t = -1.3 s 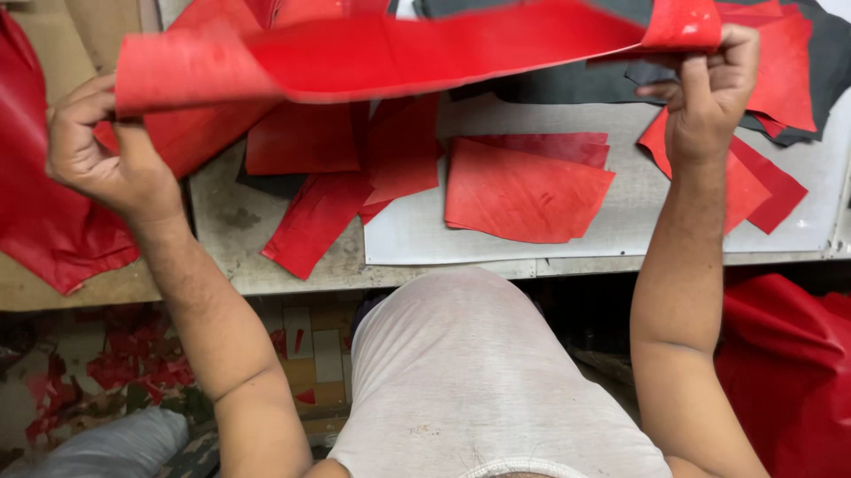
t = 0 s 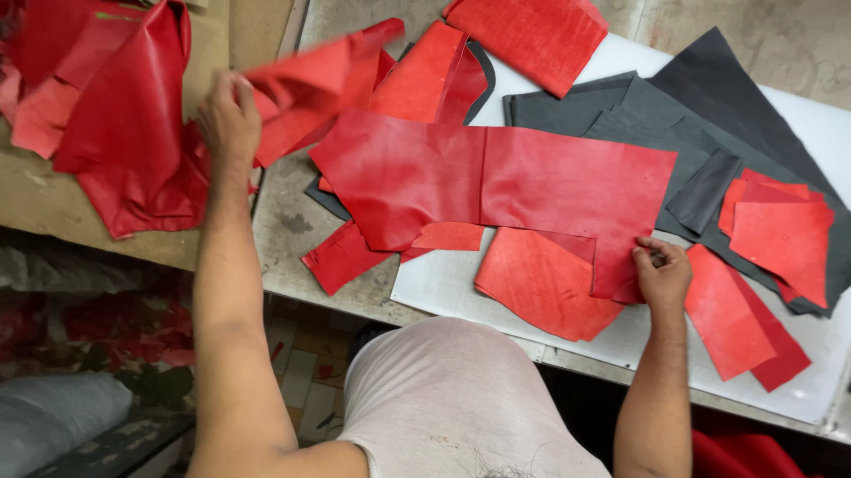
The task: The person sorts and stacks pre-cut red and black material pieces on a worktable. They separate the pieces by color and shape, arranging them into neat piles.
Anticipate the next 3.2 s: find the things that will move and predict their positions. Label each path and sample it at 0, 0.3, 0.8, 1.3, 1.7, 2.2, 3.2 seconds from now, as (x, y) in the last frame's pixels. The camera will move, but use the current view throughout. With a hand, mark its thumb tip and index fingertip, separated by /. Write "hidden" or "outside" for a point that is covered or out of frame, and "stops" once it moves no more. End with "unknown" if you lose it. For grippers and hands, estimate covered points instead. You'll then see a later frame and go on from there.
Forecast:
long narrow red leather panel: (492, 179) (554, 202) (554, 202) (554, 202) (554, 202) (533, 217) (418, 128)
large wide red leather panel: (312, 90) (284, 59) (398, 134) (409, 163) (432, 121) (412, 123) (412, 123)
left hand: (242, 76)/(242, 78) (212, 10)/(211, 23) (307, 36)/(308, 34) (354, 136)/(353, 127) (262, 120)/(249, 99) (412, 259)/(416, 243) (293, 76)/(275, 38)
right hand: (638, 250)/(644, 240) (622, 257)/(633, 245) (493, 184)/(455, 175) (434, 158)/(455, 113) (597, 137)/(645, 96) (616, 215)/(637, 218) (630, 104)/(620, 99)

